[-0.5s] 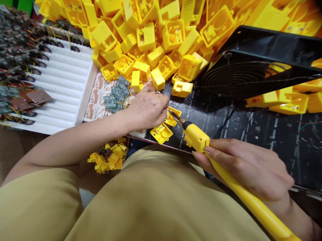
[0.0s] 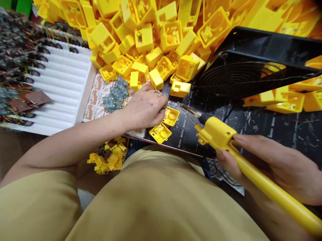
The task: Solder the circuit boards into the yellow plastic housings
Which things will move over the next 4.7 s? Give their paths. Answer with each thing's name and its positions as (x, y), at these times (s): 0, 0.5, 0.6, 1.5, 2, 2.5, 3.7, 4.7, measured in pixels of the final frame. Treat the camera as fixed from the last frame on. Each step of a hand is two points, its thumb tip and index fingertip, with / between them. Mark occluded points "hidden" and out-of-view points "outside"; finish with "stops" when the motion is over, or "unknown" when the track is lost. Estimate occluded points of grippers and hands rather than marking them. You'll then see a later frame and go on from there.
yellow soldering gun: (218, 135) (220, 123) (220, 120) (216, 115) (186, 92) (165, 90) (141, 85) (193, 127)
yellow plastic housing: (171, 116) (171, 116) (171, 116) (171, 116) (169, 117) hidden (142, 108) (149, 112)
green circuit board: hidden (144, 109) (144, 109) (144, 109) (144, 109) (148, 103) hidden (160, 119)
green circuit board: hidden (143, 119) (143, 119) (145, 122) (147, 123) (146, 131) stops
left hand: (163, 108)/(160, 110) (130, 113)/(133, 98) (131, 114)/(134, 99) (134, 113)/(147, 99) (135, 116)/(139, 113) (140, 86)/(140, 78) (125, 113)/(127, 114) (138, 106)/(141, 107)

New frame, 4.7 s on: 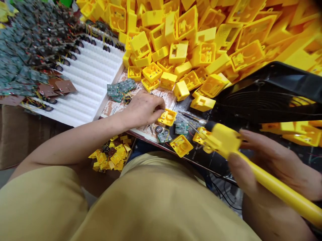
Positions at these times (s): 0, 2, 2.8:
yellow soldering gun: (223, 142) (215, 136) hidden
left hand: (160, 110)/(161, 111) (140, 111)/(143, 110) (157, 113)/(156, 117)
right hand: (235, 151)/(255, 126) (216, 143)/(227, 127) unknown

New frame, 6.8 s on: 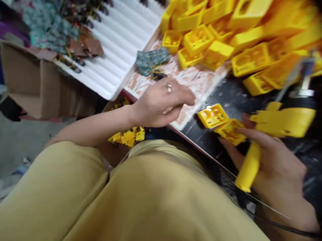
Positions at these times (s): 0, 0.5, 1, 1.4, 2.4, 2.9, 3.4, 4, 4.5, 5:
yellow soldering gun: (290, 122) (261, 126) (260, 124) (259, 123) hidden hidden (279, 124) (297, 129) (273, 128) hidden
yellow plastic housing: (213, 116) (213, 116) (213, 116) (213, 116) (213, 116) (213, 116) (213, 116) (201, 119) (204, 123) (202, 123)
yellow plastic housing: hidden (225, 132) (225, 131) (224, 130) hidden hidden (224, 132) (241, 134) (226, 134) hidden
left hand: (173, 109)/(185, 110) (127, 147)/(128, 146) (138, 134)/(139, 129) (133, 134)/(134, 125) (130, 137)/(130, 134) (119, 151)/(121, 142) (139, 136)/(141, 135) (185, 118)/(207, 132) (197, 130)/(213, 109) (161, 54)/(150, 49)

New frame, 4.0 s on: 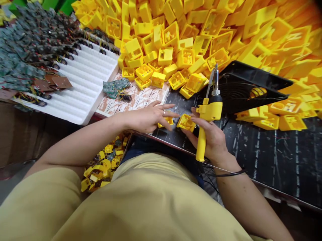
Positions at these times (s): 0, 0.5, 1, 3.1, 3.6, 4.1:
yellow soldering gun: (210, 112) (202, 115) hidden (208, 147) (198, 147) (205, 141)
left hand: (154, 123)/(172, 130) (165, 130)/(170, 112) (125, 82)/(115, 80) (158, 125)/(158, 127) (159, 126)/(158, 127) (160, 118)/(160, 120)

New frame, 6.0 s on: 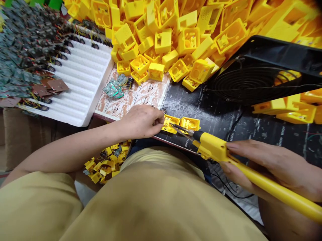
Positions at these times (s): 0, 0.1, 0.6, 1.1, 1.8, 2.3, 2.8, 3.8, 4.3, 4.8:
yellow soldering gun: (213, 148) (208, 149) (214, 147) (253, 122) (212, 114) (204, 112) (205, 110) (192, 103) (224, 114) (213, 130)
yellow plastic housing: (171, 124) (171, 124) (172, 125) (171, 125) (153, 125) hidden hidden hidden hidden hidden
yellow plastic housing: (190, 125) (190, 125) (190, 125) (190, 125) (189, 127) (181, 125) (182, 125) (182, 125) (190, 125) (190, 125)
yellow plastic housing: hidden hidden hidden hidden hidden hidden (166, 118) (166, 118) (166, 118) (172, 120)
green circuit board: hidden hidden hidden hidden hidden hidden hidden (145, 90) (150, 122) hidden
left hand: (157, 124)/(159, 126) (157, 125)/(159, 126) (158, 124)/(158, 127) (159, 124)/(158, 126) (152, 136)/(158, 128) (143, 85)/(139, 86) (134, 93)/(135, 97) (148, 87)/(151, 80) (155, 116)/(157, 116) (162, 120)/(161, 122)
right hand: (220, 159)/(223, 152) (218, 161)/(221, 159) (214, 159)/(222, 162) (226, 152)/(243, 130) (190, 137)/(190, 128) (181, 134)/(181, 124) (184, 135)/(183, 120) (170, 127)/(170, 114) (202, 138)/(204, 128) unknown

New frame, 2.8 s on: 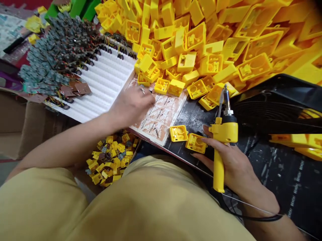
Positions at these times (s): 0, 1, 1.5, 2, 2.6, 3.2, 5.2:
yellow soldering gun: (224, 133) (212, 124) (249, 145) (235, 157) (220, 170) (238, 172) (241, 173)
yellow plastic housing: (196, 143) (196, 142) (205, 144) stops
yellow plastic housing: (179, 133) (179, 133) (179, 133) (187, 137) (190, 138) stops
green circuit board: hidden (164, 103) (164, 134) hidden hidden hidden hidden
left hand: (154, 105)/(153, 108) (168, 102)/(171, 95) (170, 129)/(171, 129) (176, 134)/(174, 135) (177, 134)/(172, 133) (178, 134)/(173, 134) (178, 132)/(176, 132)
right hand: (197, 152)/(199, 139) (184, 143)/(188, 131) (222, 164)/(226, 155) unknown

